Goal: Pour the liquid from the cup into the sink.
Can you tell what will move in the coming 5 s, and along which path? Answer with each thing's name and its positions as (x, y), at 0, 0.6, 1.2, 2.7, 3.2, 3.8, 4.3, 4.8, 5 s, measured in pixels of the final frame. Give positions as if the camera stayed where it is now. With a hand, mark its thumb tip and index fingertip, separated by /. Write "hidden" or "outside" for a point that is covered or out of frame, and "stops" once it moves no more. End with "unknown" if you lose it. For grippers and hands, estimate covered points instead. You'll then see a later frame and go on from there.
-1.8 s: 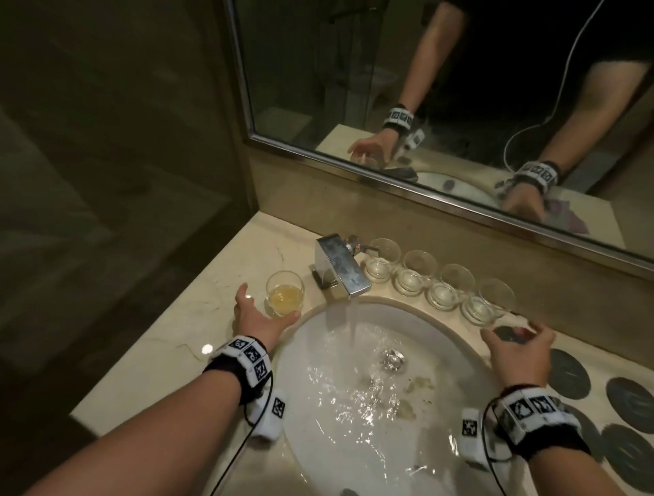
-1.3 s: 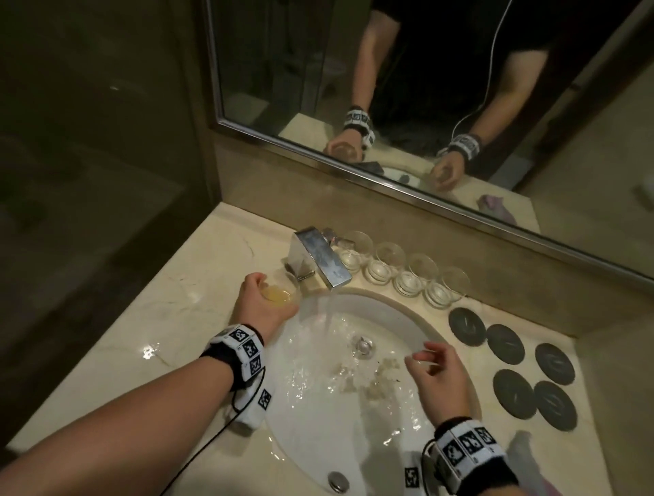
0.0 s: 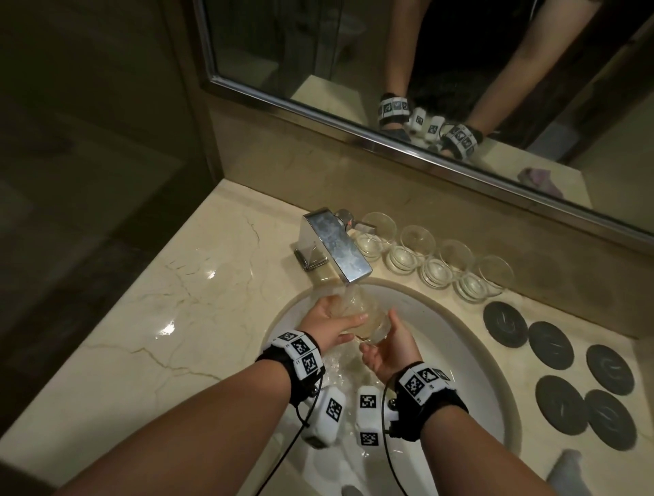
clear glass cup: (362, 315) (365, 317) (360, 311) (468, 311) (332, 352) (257, 271) (255, 290) (249, 297) (249, 298)
left hand: (367, 317)/(347, 296) (370, 318)/(354, 300) (367, 308)/(341, 295) (408, 321)/(418, 351) (332, 361)/(314, 340) (271, 296)/(241, 250) (267, 314)/(238, 273) (256, 286)/(228, 266) (259, 333)/(255, 334)
right hand: (385, 308)/(361, 316) (391, 304)/(363, 323) (379, 303)/(357, 316) (448, 321)/(479, 270) (343, 372)/(345, 359) (384, 386)/(384, 383) (415, 420)/(413, 417) (408, 394)/(407, 396) (409, 329)/(403, 327)

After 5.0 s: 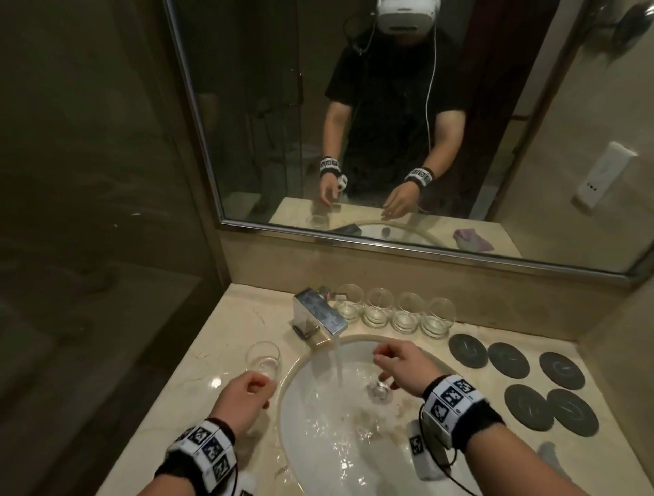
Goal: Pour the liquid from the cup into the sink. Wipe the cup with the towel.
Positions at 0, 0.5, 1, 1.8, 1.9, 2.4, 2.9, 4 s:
gray and purple towel: (550, 457) (550, 457) (550, 457) (550, 457) (550, 457) outside (483, 402) (342, 394)
left hand: (274, 381)/(272, 384) (254, 420)/(254, 424) (260, 399)/(260, 403) (471, 409)/(468, 411) (489, 419)/(486, 422) (469, 414)/(469, 419) (457, 395)/(452, 373) (347, 328)/(345, 326)
right hand: (376, 355)/(373, 356) (354, 304)/(342, 289) (350, 308)/(341, 293) (558, 489)/(550, 481) outside outside (497, 398)/(504, 388) (338, 427)/(336, 392)

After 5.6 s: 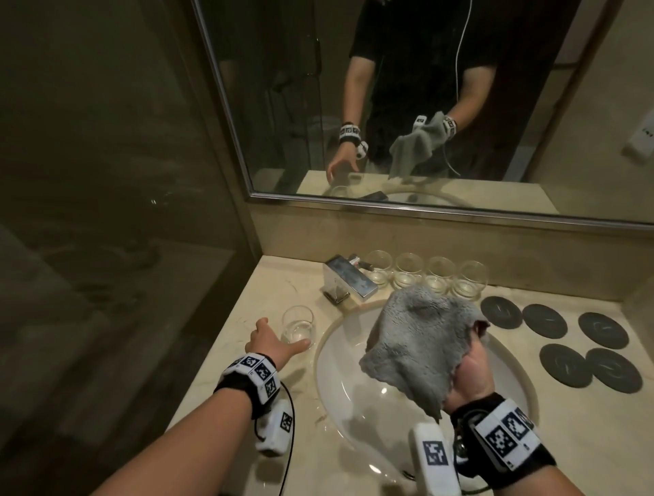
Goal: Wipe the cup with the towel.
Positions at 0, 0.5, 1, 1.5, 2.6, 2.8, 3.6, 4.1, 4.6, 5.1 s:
clear glass cup: (297, 326) (301, 322) (347, 310) (395, 309) (473, 340) (478, 331) (488, 330) (482, 332) (483, 328) (484, 323)
gray and purple towel: (422, 346) (354, 306) (426, 335) (577, 373) (625, 391) outside outside (637, 400) (647, 398) (639, 374)
left hand: (308, 343)/(264, 321) (316, 337)/(289, 312) (357, 331)/(339, 279) (373, 330)/(412, 292) (467, 312)/(449, 322) (476, 347)/(481, 307) (481, 348)/(489, 310) (468, 344)/(482, 308) (476, 343)/(487, 307) (478, 300)/(458, 282)
right hand: (468, 322)/(413, 303) (433, 308)/(399, 306) (414, 337)/(415, 366) (458, 366)/(452, 385) (495, 379)/(464, 329) (523, 355)/(463, 333) (589, 329)/(486, 315) (491, 381)/(467, 346) (502, 375)/(472, 330) (488, 367)/(477, 326)

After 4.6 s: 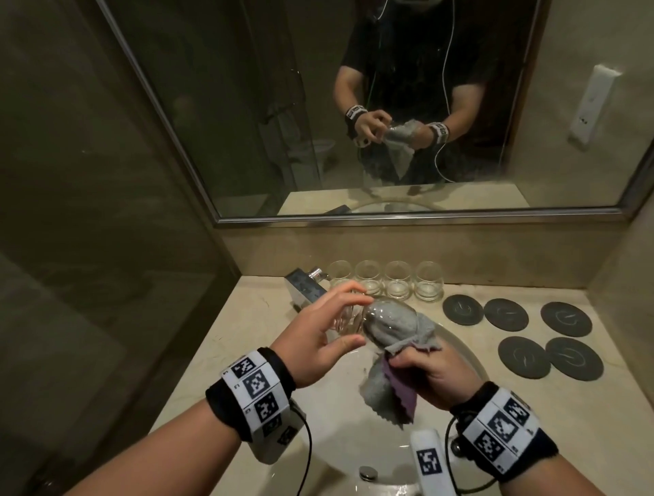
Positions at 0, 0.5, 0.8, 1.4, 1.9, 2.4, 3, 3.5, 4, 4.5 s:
clear glass cup: (370, 320) (372, 315) (369, 314) (374, 320) (362, 320) (364, 317) (356, 328) (359, 319) (363, 320) (358, 332)
gray and purple towel: (394, 356) (394, 336) (398, 347) (393, 339) (391, 352) (392, 346) (389, 356) (390, 349) (387, 339) (389, 359)
left hand: (365, 334)/(372, 300) (357, 294)/(355, 280) (367, 331)/(368, 288) (362, 313)/(358, 293) (360, 331)/(362, 295) (360, 327)/(356, 287) (353, 337)/(355, 302) (354, 321)/(353, 280) (346, 313)/(342, 292) (356, 346)/(357, 307)
right hand: (389, 361)/(368, 323) (375, 355)/(367, 318) (390, 358)/(365, 320) (387, 359)/(371, 326) (382, 359)/(358, 327) (384, 354)/(367, 324) (378, 368)/(354, 330) (381, 360)/(361, 324) (375, 353)/(362, 326) (381, 374)/(354, 337)

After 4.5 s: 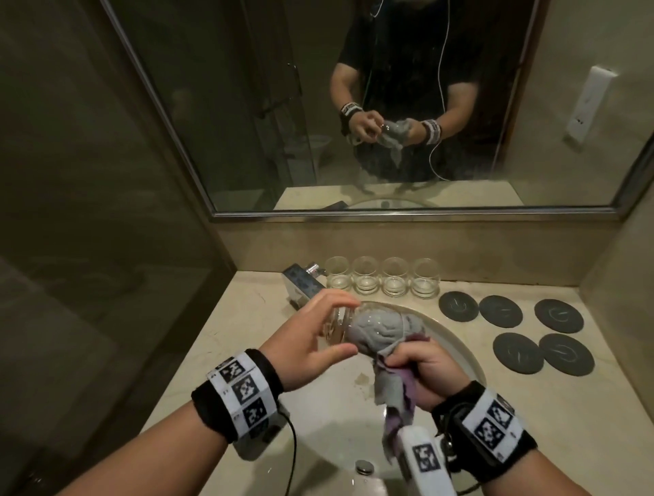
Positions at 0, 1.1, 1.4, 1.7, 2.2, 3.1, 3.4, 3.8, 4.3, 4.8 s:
clear glass cup: (360, 326) (363, 323) (358, 322) (360, 319) (333, 316) (350, 308) (356, 310) (353, 322) (358, 310) (362, 320)
gray and purple towel: (390, 354) (390, 353) (390, 332) (391, 349) (391, 332) (386, 329) (395, 320) (399, 326) (400, 329) (390, 354)
left hand: (357, 340)/(359, 302) (357, 331)/(357, 298) (339, 311)/(348, 306) (353, 318)/(351, 294) (328, 306)/(324, 291) (358, 324)/(356, 284) (351, 298)/(350, 289) (359, 308)/(362, 299) (372, 325)/(366, 286) (374, 336)/(376, 292)
right hand: (383, 368)/(355, 332) (376, 366)/(357, 339) (378, 352)/(364, 312) (379, 360)/(355, 323) (395, 363)/(379, 357) (367, 333)/(363, 291) (358, 330)/(364, 320) (381, 295)/(383, 301) (410, 279)/(378, 285) (392, 290)/(366, 297)

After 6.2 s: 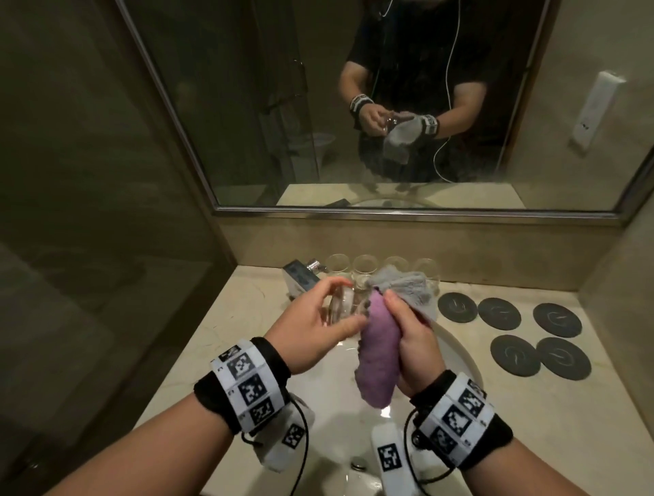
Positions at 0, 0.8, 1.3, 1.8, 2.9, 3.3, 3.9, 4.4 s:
clear glass cup: (350, 306) (355, 316) (353, 313) (357, 303) (348, 307) (351, 315) (364, 303) (358, 297)
gray and purple towel: (387, 329) (390, 344) (377, 360) (382, 345) (385, 343) (391, 337) (366, 346) (367, 330)
left hand: (368, 315)/(358, 282) (373, 333)/(367, 286) (374, 327)/(364, 281) (366, 318)/(353, 280) (363, 328)/(345, 294) (362, 341)/(342, 295) (350, 300)/(347, 290) (353, 311)/(347, 298)
right hand: (388, 289)/(363, 290) (383, 293)/(355, 300) (387, 293)/(360, 296) (390, 289)/(360, 291) (375, 307)/(360, 305) (375, 303)/(360, 303) (349, 320)/(352, 298) (361, 323)/(357, 291)

